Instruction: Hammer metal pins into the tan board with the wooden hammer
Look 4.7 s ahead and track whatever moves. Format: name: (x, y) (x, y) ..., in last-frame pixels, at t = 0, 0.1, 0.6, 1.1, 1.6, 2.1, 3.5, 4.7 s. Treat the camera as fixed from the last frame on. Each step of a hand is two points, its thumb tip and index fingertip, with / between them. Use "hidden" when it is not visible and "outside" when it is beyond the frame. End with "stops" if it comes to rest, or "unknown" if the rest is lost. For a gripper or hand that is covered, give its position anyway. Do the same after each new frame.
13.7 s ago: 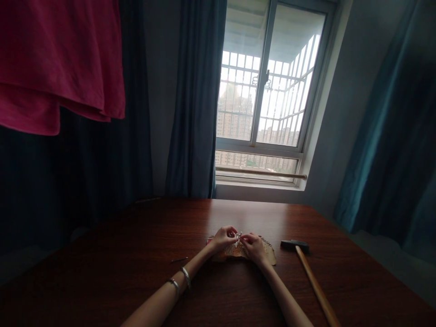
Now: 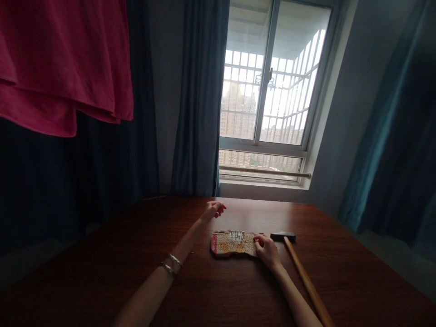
thin metal pin: (186, 254) (186, 254) hidden hidden hidden hidden (256, 228) (244, 234)
left hand: (224, 204)/(226, 210) (220, 201)/(221, 209) (198, 246)/(194, 249) (191, 250)/(194, 253) (188, 251)/(192, 254) (209, 238)/(212, 242) (225, 224)/(225, 219) (233, 216)/(241, 222)
right hand: (258, 242)/(254, 241) (258, 242)/(254, 241) (258, 243)/(255, 241) (259, 243)/(255, 241) (258, 243)/(255, 242) (245, 245)/(241, 245) (254, 229)/(253, 229) (247, 235)/(244, 237)

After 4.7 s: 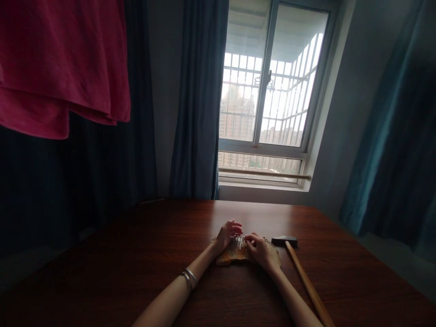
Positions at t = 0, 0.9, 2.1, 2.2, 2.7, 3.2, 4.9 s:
left hand: (233, 220)/(241, 227) (237, 226)/(242, 228) (246, 240)/(246, 237) stops

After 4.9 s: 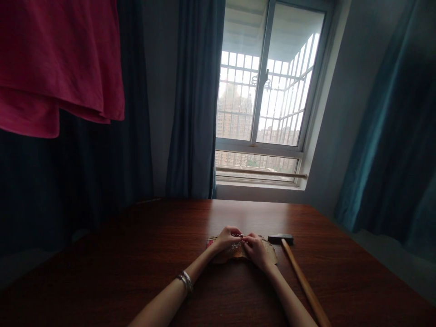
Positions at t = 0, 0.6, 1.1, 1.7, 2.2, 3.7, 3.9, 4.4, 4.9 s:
wooden-handled hammer: (296, 269) (296, 269) (296, 266) (275, 252) (265, 250) (262, 256) stops

